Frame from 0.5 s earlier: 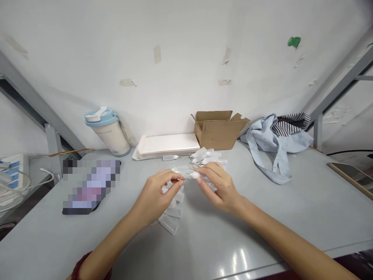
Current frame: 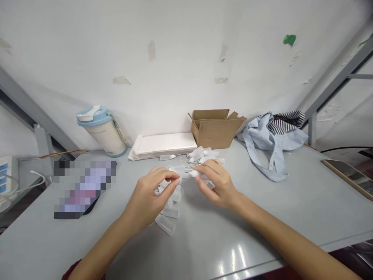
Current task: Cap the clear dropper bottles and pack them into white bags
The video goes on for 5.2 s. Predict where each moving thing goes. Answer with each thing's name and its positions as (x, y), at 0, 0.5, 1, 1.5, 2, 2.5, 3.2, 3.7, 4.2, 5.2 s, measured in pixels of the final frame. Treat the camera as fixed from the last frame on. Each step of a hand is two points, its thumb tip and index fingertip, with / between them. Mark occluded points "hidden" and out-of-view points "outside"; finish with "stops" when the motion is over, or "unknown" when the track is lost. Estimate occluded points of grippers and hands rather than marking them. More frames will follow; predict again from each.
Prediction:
clear dropper bottle with tethered cap: (199, 177) (199, 178) (199, 181) (197, 185) (196, 185) (192, 188) (195, 181) (174, 178) stops
clear dropper bottle with tethered cap: (167, 157) (167, 157) (167, 157) (167, 157) (167, 157) (167, 157) (167, 157) (167, 157) (167, 157) (158, 161)
left hand: (177, 181)/(180, 182) (177, 182)/(181, 183) (179, 180)/(181, 183) (181, 180)/(184, 186) (180, 182)/(181, 190) (179, 184)/(180, 193) (181, 179)/(183, 187) (163, 175)/(163, 184) (156, 164)/(159, 160) (151, 170)/(158, 170)
right hand: (199, 177)/(193, 175) (201, 179)/(193, 177) (199, 181)/(193, 181) (196, 185)/(189, 184) (195, 185)/(187, 186) (191, 189)/(184, 189) (193, 181)/(186, 182) (193, 182)/(185, 171) (189, 186)/(181, 180) (192, 180)/(185, 176)

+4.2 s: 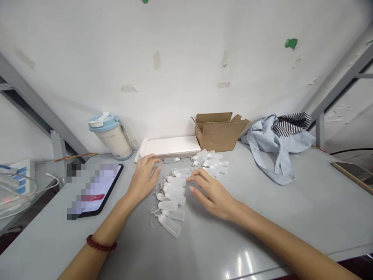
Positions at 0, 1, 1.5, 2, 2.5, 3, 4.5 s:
clear dropper bottle with tethered cap: (171, 160) (162, 164) (179, 169) (198, 190) (198, 198) (198, 205) (201, 204)
left hand: (161, 167)/(163, 163) (156, 173)/(162, 172) (169, 177)/(175, 177) (179, 186)/(184, 178) (182, 185)/(183, 187) (185, 187)/(189, 193) (186, 194)/(192, 202)
right hand: (193, 189)/(185, 182) (195, 183)/(189, 179) (194, 184)/(188, 180) (199, 187)/(205, 196) (198, 199)/(208, 204) (198, 206)/(204, 212) (204, 210)/(215, 206)

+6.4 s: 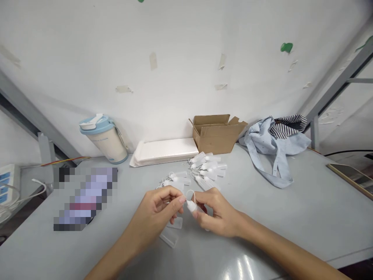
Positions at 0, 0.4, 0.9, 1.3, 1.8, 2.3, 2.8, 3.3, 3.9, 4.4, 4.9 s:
clear dropper bottle with tethered cap: (196, 209) (194, 190) (191, 187) (171, 173) (177, 179) (177, 179) hidden hidden hidden hidden hidden
clear dropper bottle with tethered cap: (209, 182) hidden hidden hidden (206, 180) (203, 172) (194, 183) (192, 187) stops
left hand: (186, 197)/(184, 209) (172, 189)/(175, 193) (172, 187)/(174, 193) (157, 172)/(159, 175) (160, 178)/(163, 175) (163, 178)/(166, 172) (169, 178)/(170, 186) (171, 180)/(172, 196) stops
right hand: (195, 214)/(200, 217) (194, 194)/(194, 197) (194, 191)/(189, 185) (200, 179)/(195, 170) (200, 186)/(201, 181) (202, 172)/(200, 170) (196, 188)/(192, 180) (195, 192)/(190, 185) stops

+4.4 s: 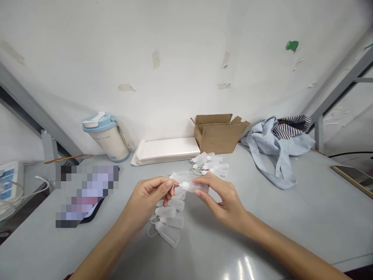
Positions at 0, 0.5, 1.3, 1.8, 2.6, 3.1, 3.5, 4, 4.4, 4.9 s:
clear dropper bottle with tethered cap: (195, 187) (195, 189) (197, 188) (196, 189) (198, 187) (196, 188) (196, 191) (199, 185) (196, 191) (180, 172)
left hand: (174, 180)/(174, 196) (173, 182)/(175, 195) (173, 181)/(178, 190) (173, 182)/(178, 191) (176, 184)/(182, 186) (177, 187)/(176, 187) (182, 191)/(182, 193) (176, 183)/(180, 193) (184, 193)/(186, 206) (166, 175)/(168, 183)
right hand: (199, 191)/(192, 185) (199, 191)/(192, 185) (200, 191)/(193, 185) (200, 192)/(194, 185) (201, 191)/(196, 185) (202, 193)/(196, 190) (202, 193)/(196, 194) (201, 189)/(197, 187) (202, 193)/(197, 195) (198, 184)/(199, 171)

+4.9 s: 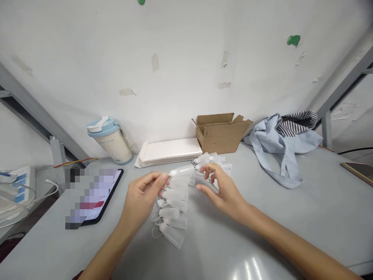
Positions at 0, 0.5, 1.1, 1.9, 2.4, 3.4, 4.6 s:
clear dropper bottle with tethered cap: (182, 173) (174, 190) (177, 195) hidden hidden hidden hidden
clear dropper bottle with tethered cap: hidden hidden (216, 176) (202, 190) (202, 188) (199, 197) (200, 197)
left hand: (168, 176)/(170, 184) (159, 179)/(158, 189) (162, 182)/(154, 198) (179, 189)/(184, 174) (180, 192)/(187, 186) (185, 196)/(194, 199) (184, 196)/(191, 201)
right hand: (201, 184)/(201, 171) (209, 181)/(208, 180) (215, 182)/(215, 181) (198, 191)/(196, 191) (200, 187)/(198, 190) (200, 191)/(199, 201) (199, 193)/(199, 202)

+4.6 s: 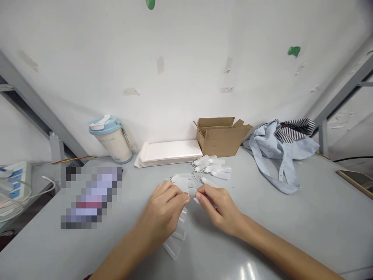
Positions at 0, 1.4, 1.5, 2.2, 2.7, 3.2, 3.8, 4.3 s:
clear dropper bottle with tethered cap: (200, 200) (201, 207) (201, 207) (201, 195) (200, 198) (198, 198) (177, 178) (180, 196)
left hand: (184, 198)/(192, 203) (187, 208)/(191, 218) (187, 208)/(192, 218) (183, 195)/(185, 205) (185, 197)/(188, 209) (182, 194)/(182, 206) (162, 175)/(161, 183) (169, 189)/(167, 199)
right hand: (199, 195)/(199, 204) (199, 205)/(200, 215) (199, 205)/(200, 215) (199, 198)/(196, 196) (198, 198)/(200, 208) (196, 196)/(199, 208) (202, 184)/(205, 188) (206, 188)/(211, 188)

